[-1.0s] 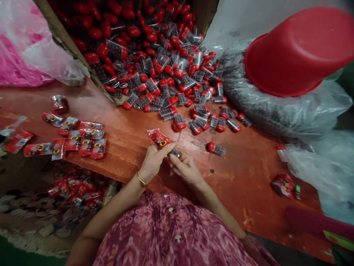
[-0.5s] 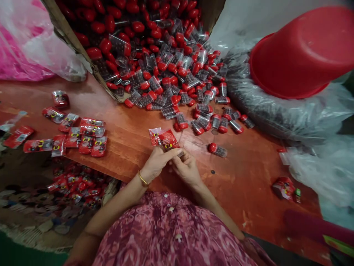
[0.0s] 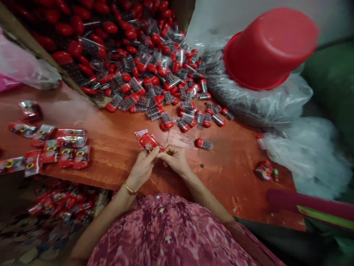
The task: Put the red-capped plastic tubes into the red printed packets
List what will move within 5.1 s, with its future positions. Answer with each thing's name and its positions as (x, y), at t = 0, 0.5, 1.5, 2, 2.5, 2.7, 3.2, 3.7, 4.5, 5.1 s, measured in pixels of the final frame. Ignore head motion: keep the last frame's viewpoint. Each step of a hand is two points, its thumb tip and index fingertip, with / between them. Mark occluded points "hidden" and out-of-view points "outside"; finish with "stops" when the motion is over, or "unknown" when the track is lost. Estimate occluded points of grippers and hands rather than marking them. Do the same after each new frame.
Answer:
red printed packet: (151, 143) (54, 162) stops
red-capped plastic tube: (204, 144) (201, 147) (193, 147) (194, 146) (194, 146) (194, 146) (186, 154) (178, 159) (171, 152) (169, 155)
red printed packet: hidden hidden (152, 140) (158, 141) (158, 142) (161, 145) (164, 141) (164, 147) (160, 143) (154, 145)
left hand: (162, 147)/(163, 148) (38, 164)/(73, 148) (156, 144)/(157, 143) (158, 140)/(160, 140) (161, 147)/(161, 150) (164, 145)/(161, 146) (165, 142)/(162, 145) (167, 148)/(164, 152) (171, 148)/(171, 151) (169, 146)/(168, 149)
right hand: (155, 153)/(162, 160) (196, 147)/(197, 140) (173, 151)/(171, 146) (164, 147)/(161, 144) (166, 146)/(165, 155) (175, 147)/(171, 151) (194, 154)/(188, 151) (186, 159)/(180, 155) (178, 152)/(174, 147) (171, 158)/(168, 151)

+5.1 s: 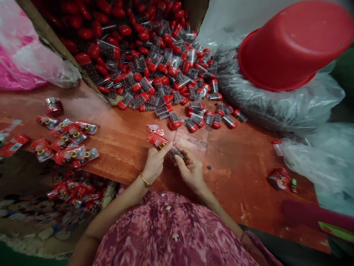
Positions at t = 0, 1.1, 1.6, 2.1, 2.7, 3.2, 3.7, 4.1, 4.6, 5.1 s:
red-capped plastic tube: (175, 152) (175, 142) hidden hidden hidden hidden hidden hidden hidden hidden
red printed packet: (160, 142) (170, 137) hidden hidden hidden hidden hidden hidden hidden hidden
red-capped plastic tube: hidden hidden hidden hidden hidden hidden hidden hidden (183, 154) (177, 159)
red printed packet: hidden hidden hidden hidden (156, 138) (161, 139) (157, 143) (156, 140) (158, 143) (159, 147)
right hand: (176, 155)/(174, 149) (181, 146)/(181, 143) (229, 123)/(236, 118) (194, 125)/(198, 118) (175, 145)/(173, 140) (166, 140)/(167, 150) (166, 144)/(165, 153) (178, 129)/(171, 125) (190, 154)/(187, 157) (183, 156)/(181, 161)

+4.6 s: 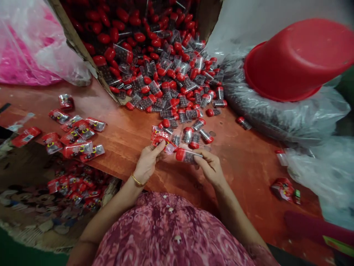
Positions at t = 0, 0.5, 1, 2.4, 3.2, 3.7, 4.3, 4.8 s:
red-capped plastic tube: (188, 156) (182, 160) (184, 164) (179, 160) (172, 149) (151, 148) hidden hidden
red printed packet: (164, 143) (165, 148) (165, 146) (167, 147) (163, 141) (147, 142) (100, 137) (100, 137)
red-capped plastic tube: (176, 141) (176, 141) (176, 141) (176, 141) (176, 141) (176, 141) (174, 142) (182, 147)
left hand: (167, 142)/(166, 147) (167, 144)/(166, 151) (168, 142)/(167, 151) (170, 146)/(170, 150) (171, 145)/(171, 155) (155, 143)/(159, 146) (95, 136)/(113, 134) (163, 142)/(164, 139)
right hand: (194, 156)/(191, 159) (187, 158)/(185, 162) (190, 162)/(187, 165) (187, 159)/(181, 162) (175, 150)/(170, 152) (160, 151)/(160, 153) (179, 144)/(171, 139) (189, 149)/(181, 144)

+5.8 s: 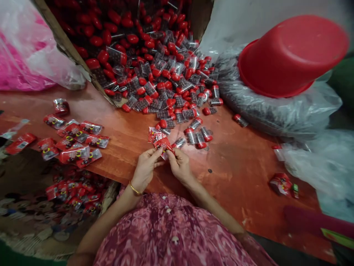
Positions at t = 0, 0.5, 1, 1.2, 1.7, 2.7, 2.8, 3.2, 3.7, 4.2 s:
red-capped plastic tube: (179, 143) (178, 147) (182, 157) (176, 157) (173, 154) (166, 151) (162, 151) hidden hidden hidden
red printed packet: (163, 146) (160, 142) (160, 143) (162, 144) (161, 143) (154, 145) (157, 146) (104, 139) (106, 136) (106, 136)
red-capped plastic tube: (190, 136) (190, 136) (190, 136) (190, 136) (190, 136) (190, 136) (190, 136) (188, 136) (181, 142) (181, 140)
red printed packet: hidden hidden hidden hidden hidden hidden hidden hidden (160, 138) (168, 141)
left hand: (166, 149)/(164, 152) (158, 140)/(156, 144) (159, 141)/(157, 146) (162, 142)/(159, 147) (166, 145)/(163, 143) (168, 148)/(168, 149) (170, 152)/(170, 152) (104, 136)/(120, 136) (161, 142)/(162, 140) (163, 143)/(166, 146)
right hand: (168, 152)/(168, 161) (181, 148)/(177, 141) (182, 162)/(181, 153) (178, 164)/(177, 153) (171, 162)/(171, 151) (163, 158)/(167, 157) (162, 157)/(168, 160) (183, 139)/(188, 133) (179, 146)/(179, 140) (174, 142)/(174, 151)

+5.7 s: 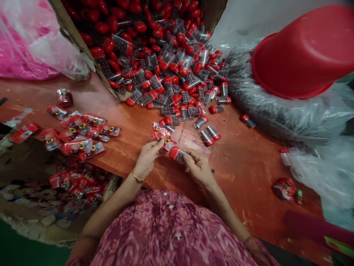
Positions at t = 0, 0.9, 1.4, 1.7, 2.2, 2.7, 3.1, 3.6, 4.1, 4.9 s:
red-capped plastic tube: (179, 155) (178, 152) (173, 148) (173, 151) (148, 139) hidden hidden hidden hidden hidden
red printed packet: (165, 141) (168, 139) (164, 137) (164, 139) (143, 135) (99, 137) stops
red-capped plastic tube: (207, 137) (207, 137) (207, 137) (207, 137) (207, 137) (191, 140) (193, 141) (193, 141) (193, 141) (198, 145)
red printed packet: hidden hidden hidden hidden hidden (162, 135) (163, 136) (165, 138) (172, 139) (164, 137)
left hand: (168, 139)/(168, 145) (175, 146)/(172, 144) (176, 145)/(175, 151) (175, 145)/(175, 150) (150, 134)/(155, 139) (167, 142)/(165, 135) (162, 141)/(165, 138) (163, 139)/(165, 138) (169, 143)/(170, 150) (166, 138)/(163, 141)
right hand: (182, 155)/(177, 154) (182, 154)/(177, 150) (177, 151)/(174, 149) (174, 154)/(173, 150) (170, 143)/(176, 138) (193, 146)/(187, 142) (179, 147)/(176, 147) (175, 145)/(172, 145) (177, 140)/(178, 152) (189, 153)/(192, 144)

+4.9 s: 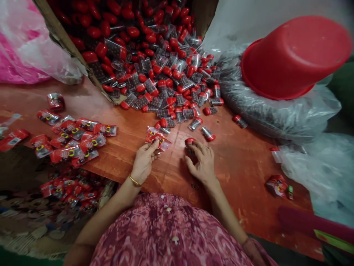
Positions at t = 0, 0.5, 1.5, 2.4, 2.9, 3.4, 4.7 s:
red-capped plastic tube: (192, 146) (190, 155) (172, 149) (170, 146) (172, 146) (172, 143) (174, 150)
red printed packet: (159, 140) (164, 143) (164, 136) (163, 132) (165, 132) (165, 130) (160, 139)
left hand: (161, 141)/(159, 144) (164, 143)/(163, 146) (173, 148)/(172, 147) (169, 142)/(170, 150) (165, 138)/(166, 143) (174, 144)/(173, 142) (163, 134)/(162, 140)
right hand: (185, 155)/(187, 145) (192, 155)/(186, 153) (174, 150)/(173, 152) (176, 144)/(174, 150) (180, 144)/(177, 147) (177, 145)/(176, 144) (176, 155)/(170, 148)

